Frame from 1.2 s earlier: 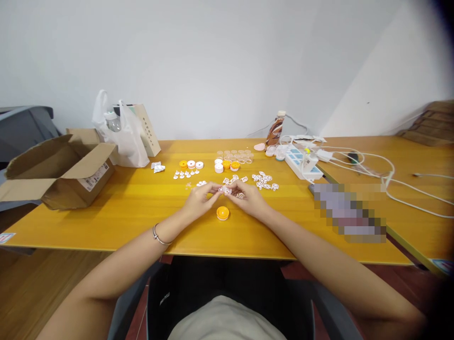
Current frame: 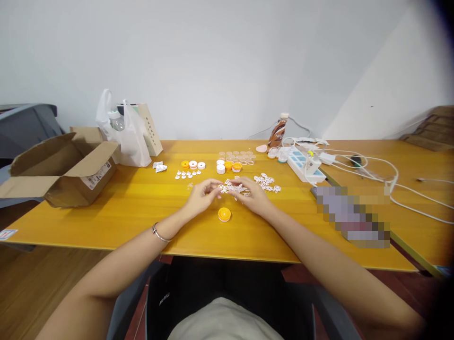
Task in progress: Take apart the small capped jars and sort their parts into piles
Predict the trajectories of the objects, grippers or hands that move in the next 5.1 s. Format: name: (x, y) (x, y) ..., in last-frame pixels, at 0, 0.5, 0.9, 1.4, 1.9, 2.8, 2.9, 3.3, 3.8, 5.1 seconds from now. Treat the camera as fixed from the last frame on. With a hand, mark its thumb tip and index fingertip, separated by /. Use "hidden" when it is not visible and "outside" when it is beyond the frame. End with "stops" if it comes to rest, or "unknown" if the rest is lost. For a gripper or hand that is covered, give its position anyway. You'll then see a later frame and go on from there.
orange jar cap: (224, 214) (224, 214) (224, 214) (225, 214) (225, 211) (246, 167) stops
white plastic insert: (231, 189) (250, 175) (274, 181) hidden hidden hidden hidden hidden hidden hidden
left hand: (222, 189)/(222, 185) (222, 190)/(222, 183) (226, 214)/(227, 204) (226, 224)/(227, 211) (228, 223)/(222, 209) (227, 222)/(226, 209) (227, 221)/(227, 209) (226, 223)/(227, 209) (225, 219)/(227, 211) (206, 187)/(208, 189)
right hand: (230, 191)/(228, 182) (254, 177)/(251, 177) (272, 181)/(272, 182) (245, 190)/(249, 188) (226, 217)/(225, 203) (246, 170)/(248, 163) (245, 170)/(248, 163) (227, 213)/(231, 202) (225, 222)/(229, 210) (226, 218)/(229, 211)

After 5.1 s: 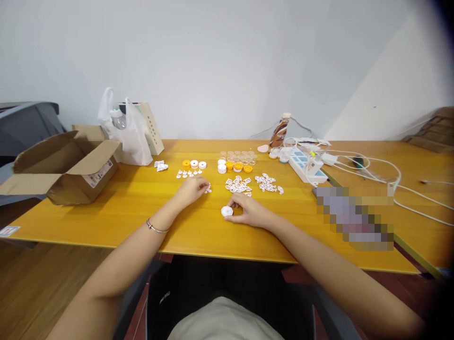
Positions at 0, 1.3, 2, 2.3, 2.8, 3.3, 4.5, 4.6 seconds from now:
left hand: (207, 187)/(209, 188) (230, 214)/(230, 213) (209, 187)/(208, 190) (202, 185)/(198, 189) (225, 209)/(223, 208) (226, 212)/(224, 212) (193, 182)/(191, 184) (189, 183)/(187, 185)

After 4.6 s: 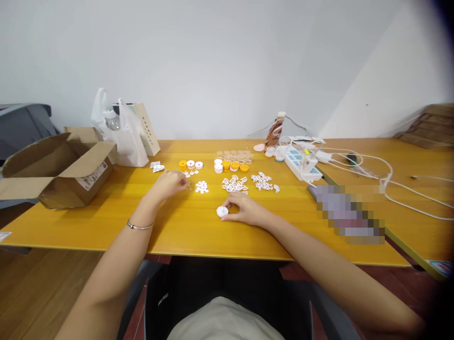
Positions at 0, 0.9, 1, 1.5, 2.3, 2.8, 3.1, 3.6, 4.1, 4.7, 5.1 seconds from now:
white jar base ring: (222, 212) (224, 204) (224, 205) (191, 164) (194, 163) (188, 170) (188, 170) (188, 170) hidden hidden hidden
small white disc: hidden (222, 212) (222, 212) (222, 212) (222, 212) (222, 213) (222, 217) (180, 176) hidden hidden hidden
small white jar: hidden hidden hidden hidden hidden hidden hidden (246, 168) (215, 214) (215, 218) (216, 218)
clear jar cap: hidden hidden hidden hidden hidden hidden hidden (248, 162) (216, 208) (216, 213) (216, 214)
left hand: (186, 183)/(183, 186) (218, 208)/(224, 208) (218, 208)/(224, 209) (196, 165)/(197, 166) (199, 161)/(200, 163) (217, 216)/(227, 210) (223, 217)/(224, 218) (183, 175)/(182, 177) (188, 169)/(184, 170) (189, 166)/(185, 165) (191, 164)/(191, 165)
right hand: (223, 220)/(224, 210) (224, 211)/(224, 205) (223, 211)/(224, 205) (234, 187)/(233, 180) (246, 175)/(243, 171) (276, 157)/(278, 149) unknown

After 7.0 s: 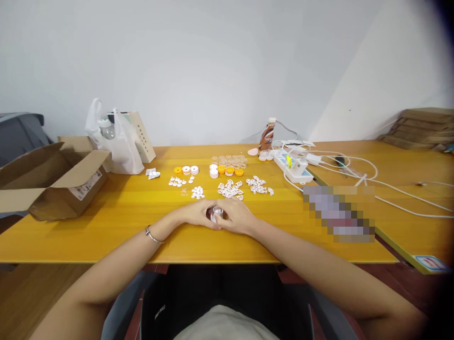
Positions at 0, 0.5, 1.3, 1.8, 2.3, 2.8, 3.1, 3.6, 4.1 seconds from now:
right hand: (216, 216)/(217, 214) (213, 215)/(217, 205) (213, 219)/(217, 200) (216, 217)/(216, 206) (215, 217)/(216, 205) (214, 221)/(216, 204) (217, 220)/(215, 208) (219, 222)/(216, 211) (214, 220)/(213, 208)

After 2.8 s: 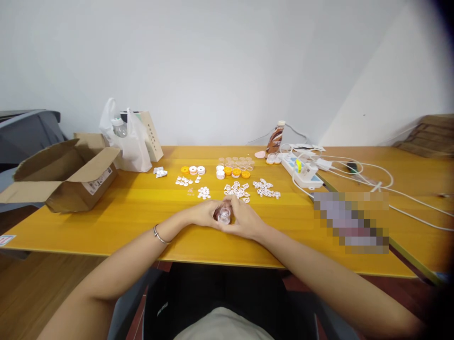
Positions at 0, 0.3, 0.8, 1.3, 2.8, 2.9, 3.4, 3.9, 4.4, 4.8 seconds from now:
clear jar cap: (225, 214) (224, 214) (223, 216) (223, 213) (222, 160) (223, 159) (223, 161) hidden hidden hidden
left hand: (224, 228)/(226, 216) (223, 228)/(227, 216) (223, 230)/(228, 218) (224, 229)/(228, 214) (222, 158)/(222, 150) (223, 159)/(222, 152) (223, 163)/(224, 159) (223, 160)/(222, 159) (223, 223)/(222, 216) (221, 217)/(224, 218)
right hand: (219, 222)/(222, 205) (223, 221)/(221, 209) (225, 224)/(222, 213) (220, 221)/(219, 209) (232, 198)/(235, 189) (232, 199)/(234, 190) (231, 200)/(232, 193) (233, 202)/(231, 198) (222, 223)/(225, 217) (222, 224)/(226, 221)

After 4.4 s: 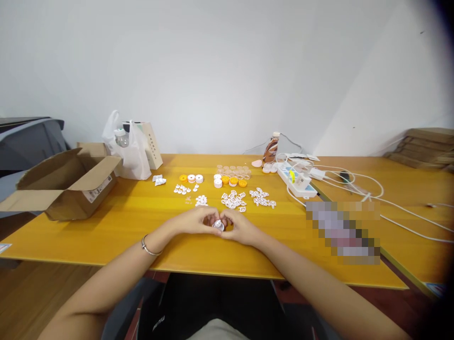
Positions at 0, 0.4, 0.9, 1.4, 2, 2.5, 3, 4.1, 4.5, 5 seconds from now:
white plastic insert: (219, 224) (220, 226) (212, 199) (221, 213) (223, 213) (222, 212) (223, 214) (223, 207) (222, 204) (206, 191)
left hand: (219, 233)/(218, 226) (218, 226)/(220, 227) (211, 200)/(218, 195) (222, 216)/(227, 202) (221, 213)/(224, 206) (222, 210)/(220, 210) (223, 212)/(220, 212) (223, 213)/(226, 201) (220, 207)/(222, 202) (206, 191)/(207, 187)
right hand: (218, 233)/(222, 227) (218, 233)/(222, 230) (216, 239)/(218, 227) (221, 218)/(217, 210) (223, 219)/(221, 213) (225, 215)/(223, 212) (226, 214)/(228, 217) (223, 212)/(224, 207) (223, 209)/(224, 205) (233, 197)/(235, 195)

